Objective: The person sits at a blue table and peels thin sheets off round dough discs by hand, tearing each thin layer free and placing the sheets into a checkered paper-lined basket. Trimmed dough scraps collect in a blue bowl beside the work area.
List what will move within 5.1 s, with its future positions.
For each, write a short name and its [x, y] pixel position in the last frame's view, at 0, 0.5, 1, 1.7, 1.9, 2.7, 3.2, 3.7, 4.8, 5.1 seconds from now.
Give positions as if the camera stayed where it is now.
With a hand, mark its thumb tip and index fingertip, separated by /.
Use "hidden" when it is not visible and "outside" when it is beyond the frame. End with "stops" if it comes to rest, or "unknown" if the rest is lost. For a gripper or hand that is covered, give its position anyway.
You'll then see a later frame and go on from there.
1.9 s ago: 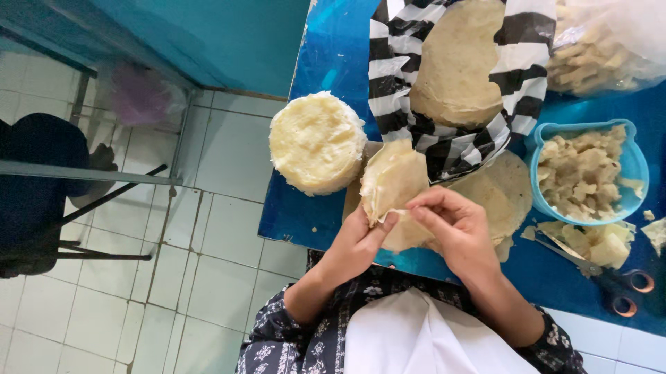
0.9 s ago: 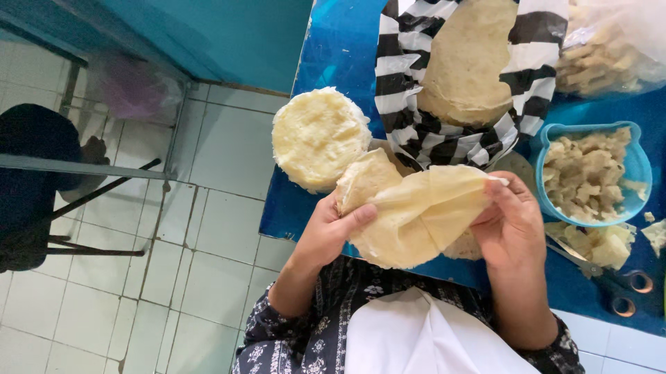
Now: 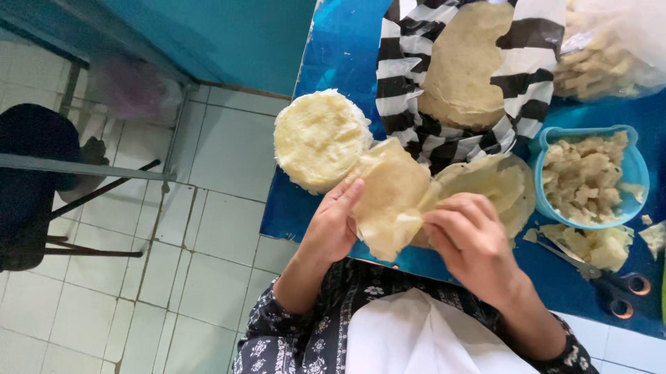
bunch of thin dough sheets: [389, 194] [385, 183] [392, 181] [375, 205] [395, 202] [399, 189] [407, 186] [407, 185] [405, 192] [403, 198]
thin round dough sheet: hidden [444, 209] [539, 202] [547, 185] [491, 195] stops
left hand: [356, 182]/[376, 167] [400, 213]/[382, 167] [400, 214]/[377, 169] [376, 208]/[369, 172] [380, 206]/[384, 176] [369, 202]/[394, 198] [397, 221]/[415, 201] [393, 217]/[411, 197] [401, 217]/[407, 200] [396, 212]/[402, 204]
right hand: [434, 222]/[436, 213] [481, 199]/[485, 192] [595, 210]/[588, 208] [549, 201]/[544, 192] [464, 231]/[451, 203] [409, 233]/[405, 223] [408, 222]/[410, 211] [403, 222]/[408, 210] [421, 212]/[427, 202] [426, 205]/[432, 185]

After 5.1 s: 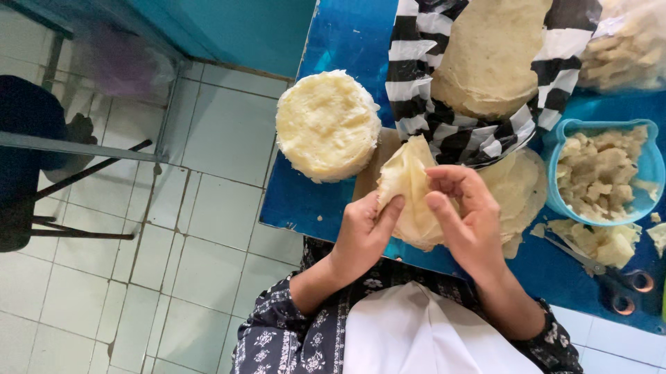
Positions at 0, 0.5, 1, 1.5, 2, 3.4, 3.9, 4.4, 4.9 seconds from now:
bunch of thin dough sheets: [408, 187] [376, 192] [396, 196] [408, 193] [410, 193] [412, 188] [414, 187] [373, 188] [334, 188]
thin round dough sheet: hidden [465, 190] [502, 181] [502, 181] [502, 181] [502, 181] [502, 181] hidden hidden
thin round dough sheet: hidden hidden hidden hidden hidden hidden hidden [469, 187] [486, 185]
left hand: [401, 202]/[406, 193] [344, 192]/[359, 176] [381, 196]/[390, 174] [409, 209]/[411, 177] [418, 210]/[412, 176] [413, 215]/[402, 167] [413, 205]/[410, 166] [359, 182]/[357, 158] [320, 183]/[324, 156]
right hand: [432, 195]/[439, 175] [508, 181]/[516, 177] [450, 220]/[470, 194] [446, 214]/[445, 210] [440, 223]/[437, 217] [438, 211]/[441, 196] [436, 201]/[431, 195] [530, 186]/[527, 183] [523, 184]/[537, 175]

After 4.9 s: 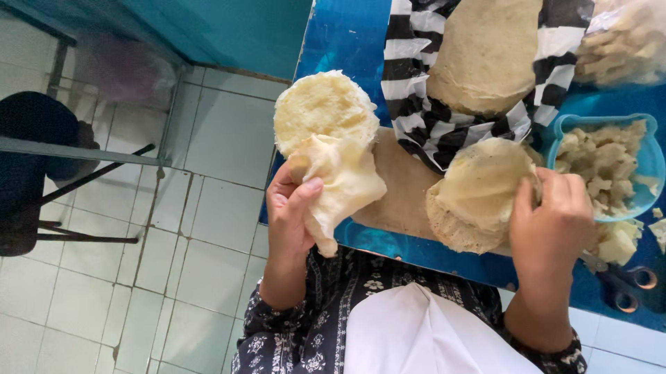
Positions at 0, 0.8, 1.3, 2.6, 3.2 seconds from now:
bunch of thin dough sheets: [333, 187] [396, 196] [368, 186] [428, 185] [425, 200]
thin round dough sheet: [485, 182] [501, 169] [501, 169] hidden hidden
thin round dough sheet: hidden [435, 199] [430, 203] [497, 172] [497, 172]
left hand: [319, 182]/[322, 155] [409, 209]/[403, 167] [375, 196]/[368, 157] [418, 208]/[424, 169] [408, 218]/[422, 192]
right hand: [522, 180]/[536, 170] [450, 209]/[441, 204] [488, 198]/[486, 193] [434, 212]/[443, 201] [444, 207]/[447, 185]

